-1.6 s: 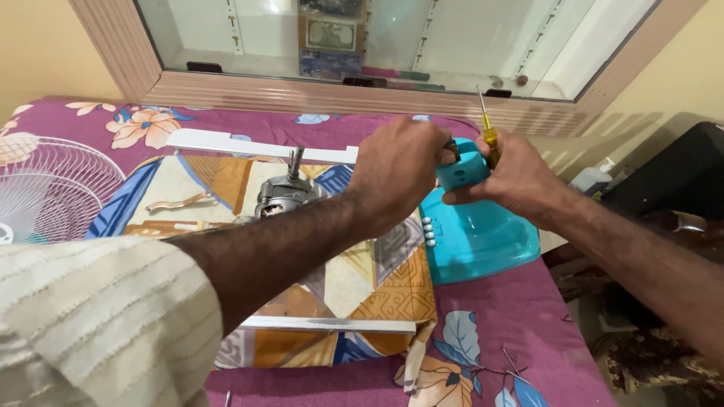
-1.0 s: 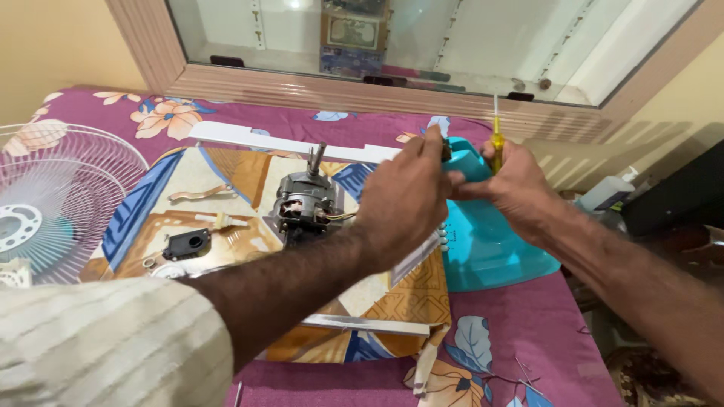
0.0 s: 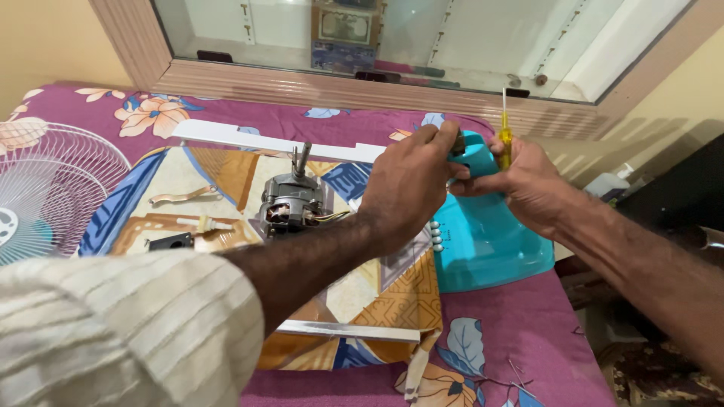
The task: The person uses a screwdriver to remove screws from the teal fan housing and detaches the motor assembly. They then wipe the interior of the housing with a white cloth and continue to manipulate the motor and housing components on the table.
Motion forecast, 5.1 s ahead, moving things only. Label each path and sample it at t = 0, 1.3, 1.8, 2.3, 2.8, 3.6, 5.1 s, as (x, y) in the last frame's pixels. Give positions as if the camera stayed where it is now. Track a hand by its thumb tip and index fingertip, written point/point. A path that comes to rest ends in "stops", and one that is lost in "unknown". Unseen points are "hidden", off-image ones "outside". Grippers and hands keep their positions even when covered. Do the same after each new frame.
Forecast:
teal fan base housing: (486, 220) (503, 258) (508, 268) (522, 291) (525, 299) (520, 307) (469, 237)
yellow screwdriver: (505, 133) (527, 128) (552, 151) (584, 177) (600, 188) (599, 195) (423, 141)
grey metal fan motor: (292, 203) (292, 203) (292, 203) (292, 203) (292, 203) (292, 203) (320, 219)
left hand: (452, 174)/(448, 143) (484, 193)/(476, 149) (495, 204)/(484, 177) (526, 232)/(531, 208) (537, 242)/(544, 222) (540, 254)/(561, 235) (327, 247)/(323, 233)
right hand: (466, 190)/(474, 162) (497, 153)/(526, 160) (518, 179)/(541, 183) (552, 206)/(575, 215) (565, 213)/(586, 219) (560, 214)/(568, 222) (422, 217)/(430, 170)

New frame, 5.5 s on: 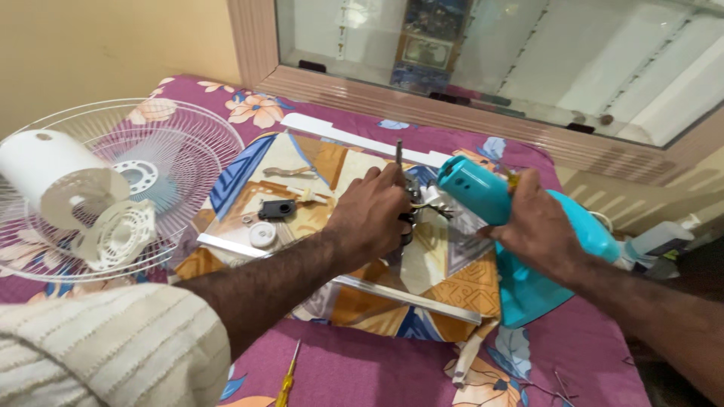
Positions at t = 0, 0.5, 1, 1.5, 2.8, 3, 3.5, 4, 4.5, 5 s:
teal fan base housing: (532, 249) (558, 251) (597, 263) (616, 264) (543, 276) stops
yellow screwdriver: (509, 177) (500, 168) (512, 177) (514, 176) (547, 189) (577, 189) (571, 188) (579, 187) (585, 189) (586, 189)
left hand: (405, 227)/(401, 214) (448, 206)/(436, 185) (457, 210)/(443, 192) (456, 214)/(442, 195) (511, 208)/(507, 189) (524, 210)/(522, 193) (514, 206)/(509, 198) (530, 210)/(537, 201) (540, 205)/(538, 205) (532, 214)/(536, 203)
right hand: (483, 233)/(519, 190) (494, 238)/(512, 182) (511, 248)/(521, 189) (519, 250)/(527, 188) (517, 255)/(532, 209) (556, 214)/(540, 202) (538, 201)/(533, 208) (542, 205)/(544, 205) (556, 213)/(553, 200) (557, 211)/(563, 201)

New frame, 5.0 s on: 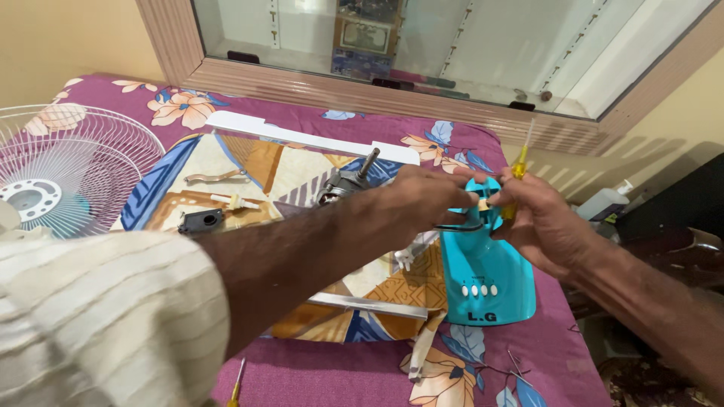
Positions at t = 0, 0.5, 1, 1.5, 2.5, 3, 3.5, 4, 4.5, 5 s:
yellow screwdriver: (518, 170) (487, 174) (483, 177) (485, 176) (534, 177) (542, 182) (548, 179) (549, 184) (534, 181) (501, 240)
left hand: (471, 199)/(476, 187) (424, 200)/(433, 189) (415, 205)/(424, 197) (428, 209)/(434, 207) (463, 224)/(478, 189) (465, 211)/(464, 177) (478, 210)/(481, 176) (478, 208)/(486, 169) (480, 231)/(478, 176) (486, 234)/(476, 178)
right hand: (493, 194)/(499, 183) (448, 221)/(436, 182) (436, 234)/(462, 197) (443, 229)/(443, 193) (496, 209)/(509, 186) (504, 197)/(520, 189) (515, 192)/(515, 199) (518, 201)/(531, 201) (496, 203)/(501, 192) (511, 250)/(504, 280)

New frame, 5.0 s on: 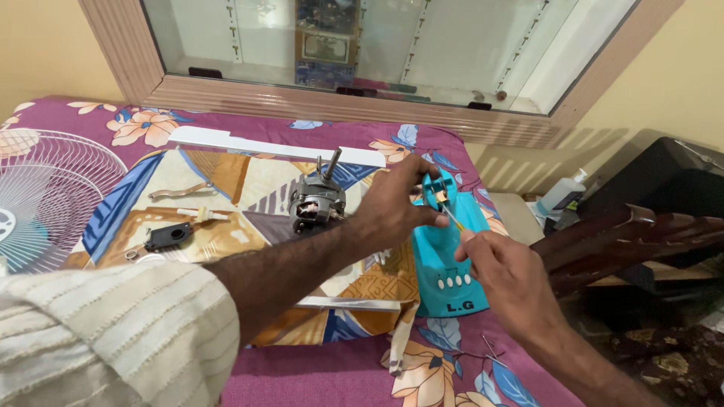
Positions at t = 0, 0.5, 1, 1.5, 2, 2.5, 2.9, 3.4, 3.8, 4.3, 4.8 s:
teal fan base housing: (450, 249) (450, 248) (442, 247) (437, 244) (434, 242) (438, 245) (437, 246) (432, 229) (453, 249) (463, 266) (491, 252)
yellow screwdriver: (462, 228) (461, 223) (458, 233) (453, 217) (443, 212) (455, 230) (458, 219) (447, 229) (506, 206) (446, 186) (441, 176)
left hand: (448, 224)/(435, 173) (447, 224)/(447, 166) (441, 226)/(433, 168) (445, 221)/(443, 185) (437, 218)/(433, 175) (432, 226)/(430, 183) (451, 217)/(443, 192) (435, 217)/(430, 182) (436, 219)/(425, 168) (401, 218)/(409, 177) (383, 205)/(383, 194)
right hand: (471, 237)/(468, 267) (463, 228)/(457, 253) (459, 219)/(448, 242) (456, 213)/(453, 227) (446, 211)/(442, 232) (459, 217)/(447, 236) (460, 209)/(460, 221) (451, 226)/(441, 231) (473, 188)/(494, 199) (425, 255)/(448, 206) (433, 240)/(449, 186)

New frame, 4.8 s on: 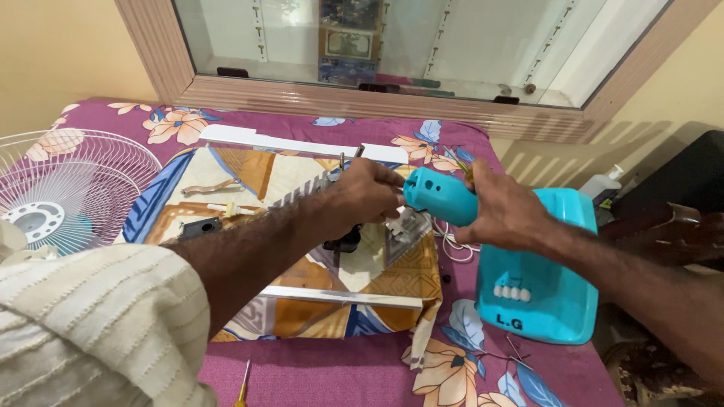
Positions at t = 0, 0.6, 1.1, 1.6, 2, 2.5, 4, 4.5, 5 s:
teal fan base housing: (518, 251) (556, 216) (551, 218) (558, 216) (555, 224) (553, 221) (483, 247) (482, 253) (475, 249)
yellow screwdriver: (466, 172) (454, 141) (453, 142) (455, 143) (457, 145) (457, 141) (479, 159) (481, 171) (483, 170)
left hand: (407, 201)/(407, 191) (427, 209)/(416, 201) (416, 213)/(402, 195) (418, 178)/(406, 178) (421, 180)/(409, 175) (416, 176)/(403, 172) (438, 189)/(447, 178) (455, 184)/(451, 179) (438, 192)/(439, 176)
right hand: (457, 237)/(475, 183) (463, 211)/(476, 153) (461, 214)/(473, 155) (469, 216)/(478, 155) (471, 218)/(480, 160) (468, 212)/(476, 152) (460, 228)/(479, 175) (459, 234)/(479, 183) (459, 236)/(474, 183)

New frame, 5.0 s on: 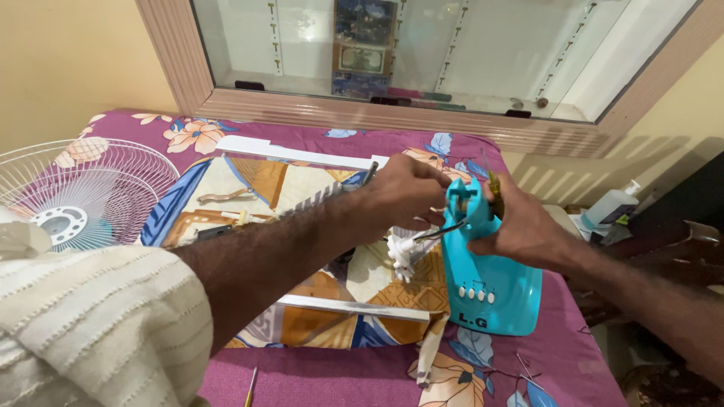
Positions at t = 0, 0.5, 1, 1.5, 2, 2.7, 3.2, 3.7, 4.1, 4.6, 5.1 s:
teal fan base housing: (484, 263) (486, 264) (486, 267) (501, 267) (523, 256) (505, 257) (505, 252) (510, 248) stops
yellow screwdriver: (493, 184) (493, 183) (479, 181) (470, 176) (472, 179) (451, 195) (461, 200) (477, 213) (480, 222) (448, 212) (446, 207)
grey metal fan motor: (348, 198) (348, 198) (348, 198) (348, 198) (346, 217) (324, 216) (321, 220) (327, 221) (329, 221) (343, 227) (341, 212)
left hand: (448, 205)/(449, 189) (452, 199)/(450, 203) (442, 190)/(434, 204) (415, 194)/(420, 193) (374, 230)/(336, 184) (337, 222)/(318, 213) (330, 223)/(302, 211) (319, 228)/(294, 226) (312, 236)/(290, 250) (336, 232)/(323, 235) (351, 220)/(308, 190)
right hand: (468, 250)/(484, 196) (467, 249)/(486, 198) (461, 246)/(483, 200) (460, 246)/(479, 193) (470, 241)/(481, 187) (447, 240)/(457, 201) (454, 238)/(467, 213) (474, 252)/(484, 228) (477, 261)/(482, 237) (440, 250)/(447, 228) (431, 242)/(440, 221)

